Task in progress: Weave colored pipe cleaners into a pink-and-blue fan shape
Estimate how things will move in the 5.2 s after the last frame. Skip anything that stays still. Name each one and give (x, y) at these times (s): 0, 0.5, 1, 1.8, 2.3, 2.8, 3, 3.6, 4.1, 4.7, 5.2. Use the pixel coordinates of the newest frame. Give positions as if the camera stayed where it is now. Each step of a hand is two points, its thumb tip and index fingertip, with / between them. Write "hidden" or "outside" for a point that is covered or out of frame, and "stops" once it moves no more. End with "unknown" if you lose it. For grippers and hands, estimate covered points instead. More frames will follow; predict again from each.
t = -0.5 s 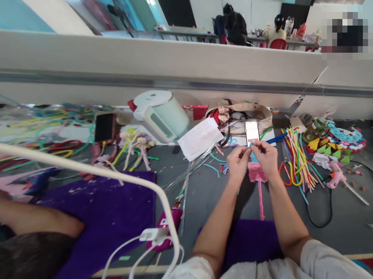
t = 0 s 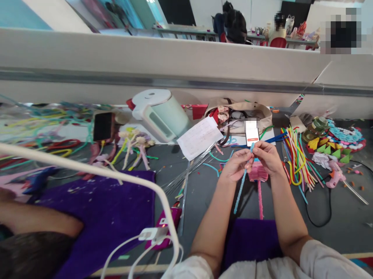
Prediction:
light blue pipe cleaner stick: (244, 178) (251, 148) (243, 175) (243, 175) (251, 146) (245, 174) (253, 147) (244, 171) (245, 168) (243, 169) (253, 146)
right hand: (252, 150)/(254, 150) (253, 145)/(254, 146) (254, 146)/(255, 149) (253, 146)/(254, 148) (254, 144)/(254, 145) (254, 145)/(255, 147) (256, 143)/(257, 144) (255, 145)/(256, 145) (255, 145)/(255, 148) (254, 147)/(254, 149) (255, 144)/(256, 145)

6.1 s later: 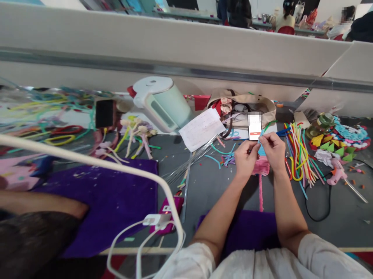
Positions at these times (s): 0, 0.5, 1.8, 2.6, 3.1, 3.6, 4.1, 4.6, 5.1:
light blue pipe cleaner stick: (259, 142) (251, 168) (249, 161) (251, 162) (260, 139) (260, 138) (244, 168) (223, 166) (225, 153)
left hand: (261, 144)/(259, 148) (263, 146)/(261, 150) (260, 147)/(255, 150) (262, 146)/(258, 149) (232, 137)/(232, 135) (237, 135)/(236, 135) (233, 135)/(233, 138) (210, 138)/(211, 133) (220, 132)/(220, 132)
right hand: (261, 138)/(262, 142) (262, 139)/(263, 145) (259, 141)/(260, 144) (261, 138)/(258, 141) (289, 133)/(286, 136) (290, 132)/(284, 136) (256, 149)/(254, 152) (249, 149)/(249, 152) (224, 162)/(220, 160)

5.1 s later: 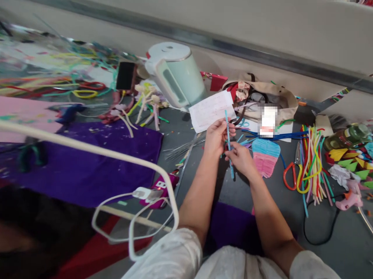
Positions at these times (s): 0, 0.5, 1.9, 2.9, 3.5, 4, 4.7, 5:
light blue pipe cleaner stick: (229, 145) hidden (191, 155) (201, 155) stops
pink-and-blue woven fan: (265, 159) (265, 159) (265, 158) (290, 160) (268, 175) (262, 178) (284, 165) (276, 153)
red-and-yellow handled scissors: (297, 170) (297, 170) (297, 170) (297, 170) (297, 170) (297, 170) (312, 177) (327, 186)
right hand: (226, 153)/(223, 150) (239, 145)/(238, 142) (271, 153)/(278, 140) (321, 167)/(317, 165) (291, 182)/(287, 179) (296, 180)/(297, 176) (306, 183)/(308, 174) (317, 185)/(315, 177)

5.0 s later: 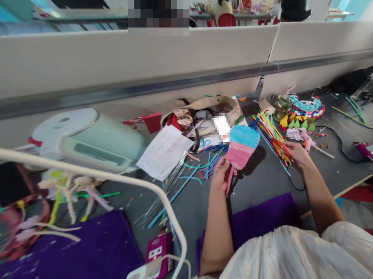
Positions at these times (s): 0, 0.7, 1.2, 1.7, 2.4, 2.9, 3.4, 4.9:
pink-and-blue woven fan: (241, 148) (225, 150) (237, 156) (238, 156) (251, 179) (246, 167) (249, 167) (249, 167)
dark blue pipe cleaner: hidden hidden hidden hidden (247, 150) (266, 133) (269, 129) (317, 223)
red-and-yellow handled scissors: (282, 147) (275, 138) (274, 132) stops
left hand: (231, 161)/(231, 158) (217, 162)/(216, 159) (225, 164)/(224, 160) (224, 163)/(224, 160) (236, 172)/(239, 172) (233, 169)/(234, 167) (227, 167)/(228, 167) (290, 172)/(284, 172)
right hand: (280, 151)/(278, 145) (276, 135)/(277, 131) (262, 139)/(261, 144) (254, 148)/(255, 149) (252, 150)/(252, 151) (269, 137)/(267, 134) (277, 140)/(274, 134) (291, 178)/(286, 187)

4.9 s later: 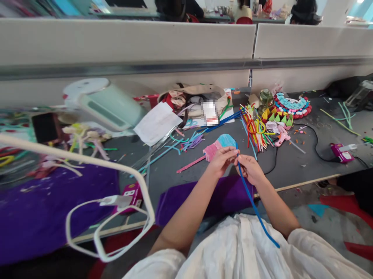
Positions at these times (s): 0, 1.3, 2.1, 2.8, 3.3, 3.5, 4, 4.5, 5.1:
pink-and-blue woven fan: (218, 147) (220, 147) (212, 132) (215, 134) (215, 157) (219, 152) (218, 148) (215, 151) (215, 151)
dark blue pipe cleaner: (251, 198) (259, 152) (260, 154) (266, 154) (269, 153) (270, 153) (270, 154) (263, 154) (265, 154)
left hand: (239, 151)/(237, 153) (191, 162)/(194, 162) (195, 168)/(199, 158) (193, 170)/(195, 162) (178, 178)/(186, 172) (185, 170)/(193, 165) (182, 161)/(189, 159) (230, 155)/(230, 150) (229, 157)/(230, 151)
right hand: (238, 155)/(236, 165) (232, 141)/(231, 139) (240, 138)/(239, 137) (249, 136)/(247, 135) (251, 136)/(249, 134) (249, 136)/(248, 134) (252, 135)/(250, 134) stops

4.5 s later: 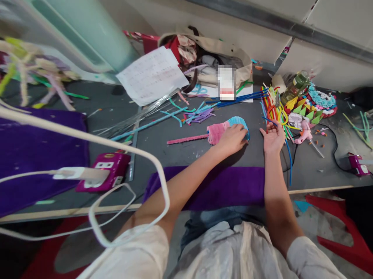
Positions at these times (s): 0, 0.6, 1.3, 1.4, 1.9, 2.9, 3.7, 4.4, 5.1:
dark blue pipe cleaner: (289, 150) (291, 151) (293, 151) (291, 151) (298, 148) (238, 163) (226, 163) (228, 161) (228, 164)
left hand: (247, 142)/(248, 137) (245, 144)/(247, 138) (245, 144)/(247, 138) (245, 144)/(247, 138) (244, 138)/(246, 136) (235, 119)/(234, 124) (242, 126)/(241, 131) (244, 128)/(243, 131) (244, 129)/(246, 131)
right hand: (280, 125)/(275, 122) (280, 127)/(276, 124) (279, 127)/(275, 126) (279, 128)/(275, 126) (279, 125)/(275, 125) (247, 148)/(246, 139) (256, 154)/(254, 154) (317, 192)/(314, 195) unknown

